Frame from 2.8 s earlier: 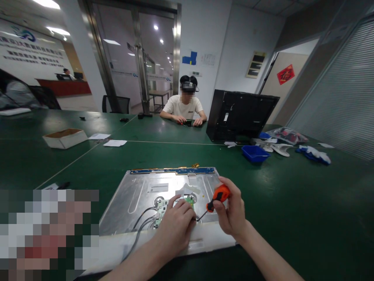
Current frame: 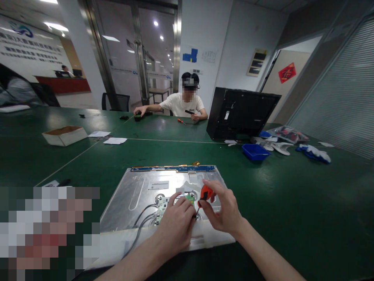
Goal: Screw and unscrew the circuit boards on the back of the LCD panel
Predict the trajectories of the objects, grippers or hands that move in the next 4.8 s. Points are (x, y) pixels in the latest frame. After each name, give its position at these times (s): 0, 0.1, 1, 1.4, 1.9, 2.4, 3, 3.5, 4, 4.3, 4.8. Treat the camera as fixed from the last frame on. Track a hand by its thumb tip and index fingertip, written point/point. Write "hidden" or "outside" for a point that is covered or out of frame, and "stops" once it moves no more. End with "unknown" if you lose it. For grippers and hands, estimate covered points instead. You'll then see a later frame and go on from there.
right hand: (204, 201)/(204, 183) (206, 202)/(204, 182) (204, 201)/(205, 186) (206, 203)/(203, 184) (204, 204)/(202, 189) (203, 204)/(203, 190) (200, 199)/(198, 192) (199, 196)/(200, 194) (203, 199)/(202, 195) (196, 195)/(204, 192) (196, 196)/(202, 193)

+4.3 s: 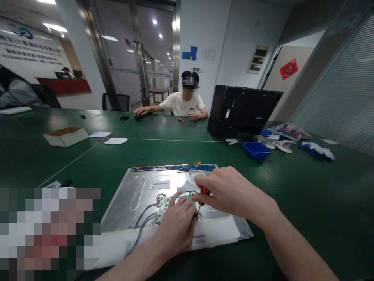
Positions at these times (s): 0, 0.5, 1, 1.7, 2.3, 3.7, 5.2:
right hand: (197, 195)/(205, 192) (197, 195)/(203, 192) (199, 197)/(202, 193) (196, 197)/(205, 192) (195, 197)/(205, 193) (202, 201)/(201, 195) (201, 200)/(201, 195)

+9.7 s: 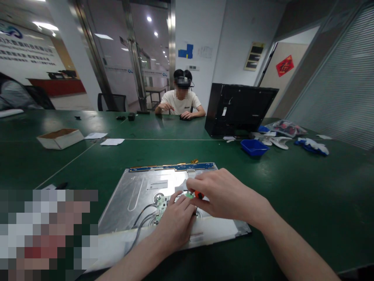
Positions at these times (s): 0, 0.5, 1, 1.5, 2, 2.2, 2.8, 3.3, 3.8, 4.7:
orange-handled screwdriver: (199, 196) (199, 194) (197, 193) (199, 194) (198, 193) (199, 194) (198, 195) (199, 192) (208, 185) (211, 187)
left hand: (194, 215)/(200, 211) (194, 215)/(199, 211) (193, 214)/(199, 212) (193, 214)/(199, 212) (193, 215)/(200, 210) (194, 214)/(199, 210) (195, 214)/(199, 211) (194, 214)/(198, 212) (193, 216)/(197, 216) (140, 199)/(142, 186)
right hand: (197, 199)/(196, 196) (198, 198)/(196, 193) (197, 198)/(197, 193) (196, 198)/(198, 194) (198, 195)/(198, 195) (200, 196)/(198, 196) (198, 197)/(196, 195) (198, 197)/(199, 190) (205, 189)/(206, 181) (212, 188)/(210, 189)

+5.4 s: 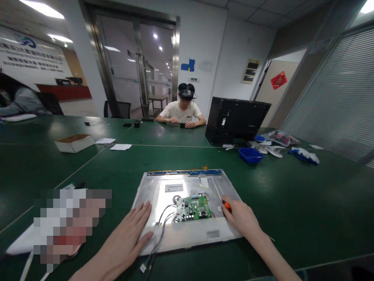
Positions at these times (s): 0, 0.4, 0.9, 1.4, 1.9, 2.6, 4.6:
orange-handled screwdriver: (227, 206) (237, 200) (252, 201) (265, 208) (279, 214) (262, 190) (277, 208)
LCD panel with circuit boards: (186, 206) (212, 205) (229, 204) (241, 201) (243, 200) (254, 197) (265, 196)
left hand: (151, 234)/(154, 207) (181, 237)/(181, 207) (206, 236)/(201, 206) (225, 230)/(215, 202) (228, 228)/(217, 201) (244, 245)/(237, 206) (258, 241)/(246, 210)
right hand: (224, 205)/(222, 201) (229, 197)/(229, 195) (249, 202)/(244, 198) unknown

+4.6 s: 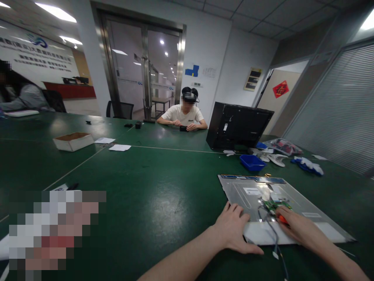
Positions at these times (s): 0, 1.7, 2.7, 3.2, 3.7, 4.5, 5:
orange-handled screwdriver: (283, 220) (285, 221) (286, 220) (285, 220) (286, 221) (279, 221) (229, 238)
LCD panel with circuit boards: (271, 206) (270, 205) (270, 204) (269, 204) (269, 204) (265, 205) (226, 214)
left hand: (265, 258)/(250, 221) (265, 255)/(249, 220) (264, 255)/(249, 220) (265, 255)/(250, 220) (265, 254)/(251, 220) (251, 249)/(244, 220) (179, 269)/(193, 227)
right hand: (279, 222)/(276, 219) (279, 220)/(276, 218) (276, 219)/(274, 217) (279, 220)/(274, 218) (279, 220)/(277, 218) (273, 220)/(269, 219) (233, 233)/(221, 231)

